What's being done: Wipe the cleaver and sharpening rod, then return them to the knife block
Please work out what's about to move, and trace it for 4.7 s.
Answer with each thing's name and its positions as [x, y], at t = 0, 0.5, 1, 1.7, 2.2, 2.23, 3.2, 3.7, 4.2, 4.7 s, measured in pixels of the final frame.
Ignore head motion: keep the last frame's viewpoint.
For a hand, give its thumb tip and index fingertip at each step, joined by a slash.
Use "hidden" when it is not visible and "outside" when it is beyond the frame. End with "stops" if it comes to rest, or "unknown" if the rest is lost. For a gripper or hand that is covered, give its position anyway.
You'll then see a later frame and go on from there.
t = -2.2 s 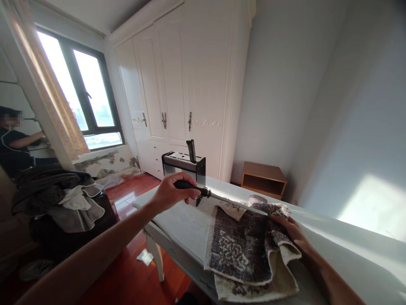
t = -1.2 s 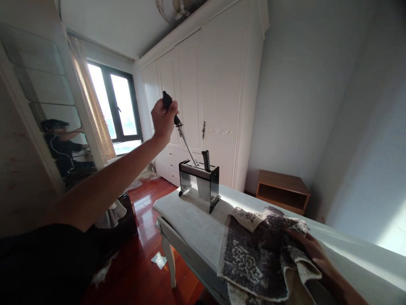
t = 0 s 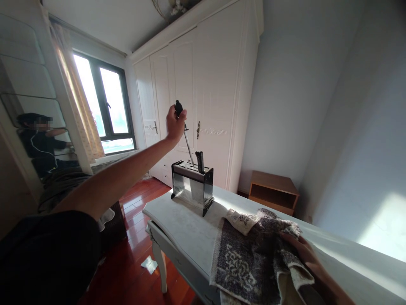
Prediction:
black-handled sharpening rod: [186, 135] [186, 134] [189, 141] [192, 157] [193, 164] stops
left hand: [187, 109]/[183, 111] [188, 109]/[183, 112] [193, 118]/[190, 119] [199, 143]/[195, 142] [197, 152]/[194, 150] [197, 153]/[194, 151] [183, 146]/[186, 150] [223, 184]/[227, 188] [264, 224]/[262, 232] [262, 224]/[259, 231]
right hand: [284, 254]/[280, 235] [279, 231]/[277, 230] [280, 236]/[278, 231] [278, 231]/[277, 231] [277, 231]/[278, 232] [277, 231]/[278, 232] [277, 234]/[279, 231] [277, 231]/[279, 231] [279, 228]/[278, 228] [279, 228]/[278, 227]

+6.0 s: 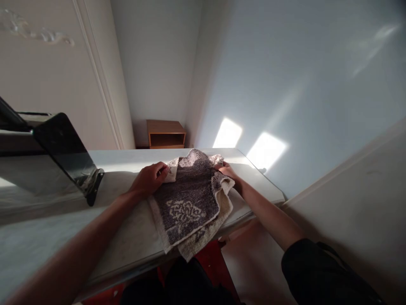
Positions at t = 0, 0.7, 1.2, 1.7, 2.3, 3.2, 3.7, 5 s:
brown and cream patterned towel: [192, 199] [262, 180] [256, 181] [256, 182] [255, 182] [256, 184] [256, 183] hidden
left hand: [170, 169]/[167, 173] [171, 173]/[169, 176] stops
right hand: [212, 166]/[212, 164] [257, 164]/[256, 158] [242, 160]/[246, 156] unknown

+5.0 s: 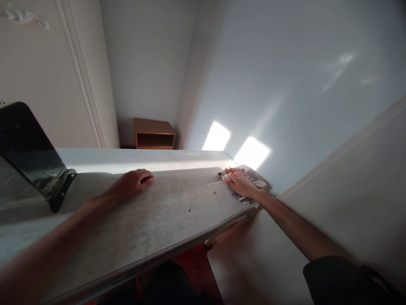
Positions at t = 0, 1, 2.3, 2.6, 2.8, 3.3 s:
black-handled sharpening rod: hidden outside outside outside outside [48, 114]
black and steel knife block: [25, 159] [25, 159] [25, 159] outside outside [65, 164]
left hand: [155, 179]/[153, 182] [141, 181]/[137, 189] outside unknown

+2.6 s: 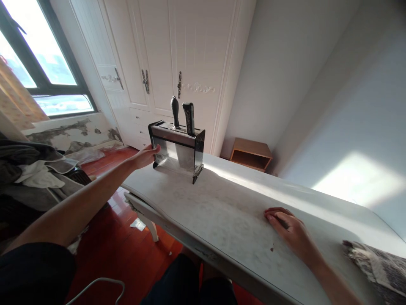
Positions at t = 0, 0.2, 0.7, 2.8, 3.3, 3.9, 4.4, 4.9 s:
black-handled sharpening rod: [179, 127] [181, 128] [210, 133] outside stops
black and steel knife block: [185, 151] [181, 151] [205, 158] [399, 210] [392, 208] stops
right hand: [269, 216]/[266, 220] [268, 216]/[266, 219] [270, 215]/[266, 217] outside [304, 208]/[299, 205] [243, 187]/[244, 189] [244, 190]/[242, 191] [246, 190]/[242, 191]

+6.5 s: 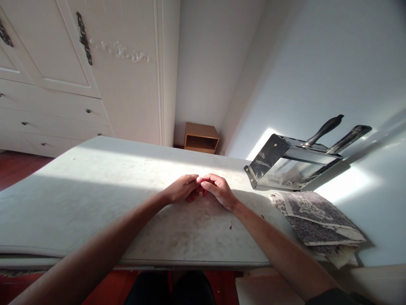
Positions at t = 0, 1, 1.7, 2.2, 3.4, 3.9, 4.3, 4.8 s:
left hand: [206, 179]/[201, 193] [206, 175]/[202, 191] [210, 175]/[198, 187] [210, 178]/[197, 188] [210, 179]/[201, 190] [221, 175]/[211, 186] [261, 162]/[253, 174] [284, 170]/[260, 143]
right hand: [201, 183]/[198, 182] [204, 177]/[203, 179] [201, 178]/[201, 178] [203, 179]/[202, 180] [210, 170]/[213, 174] [302, 175]/[291, 177] [333, 177]/[330, 178] [308, 172]/[315, 176]

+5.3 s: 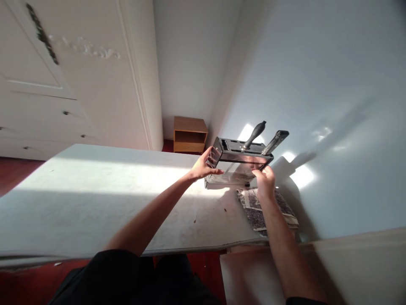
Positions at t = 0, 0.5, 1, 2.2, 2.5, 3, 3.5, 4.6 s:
black-handled sharpening rod: [246, 146] [180, 143] [80, 142] [16, 136] stops
black and steel knife block: [237, 165] [180, 165] [95, 168] [42, 165] stops
brown and cream patterned towel: [263, 212] [263, 212] [263, 212] [263, 212] [263, 212] [263, 212] [258, 209] [130, 194]
left hand: [222, 174]/[214, 147] [153, 182]/[150, 151] [40, 190]/[50, 151] outside outside [68, 198]/[67, 191] [176, 201]/[174, 210] [162, 208]/[156, 218]
right hand: [253, 169]/[255, 164] [197, 169]/[201, 163] unknown

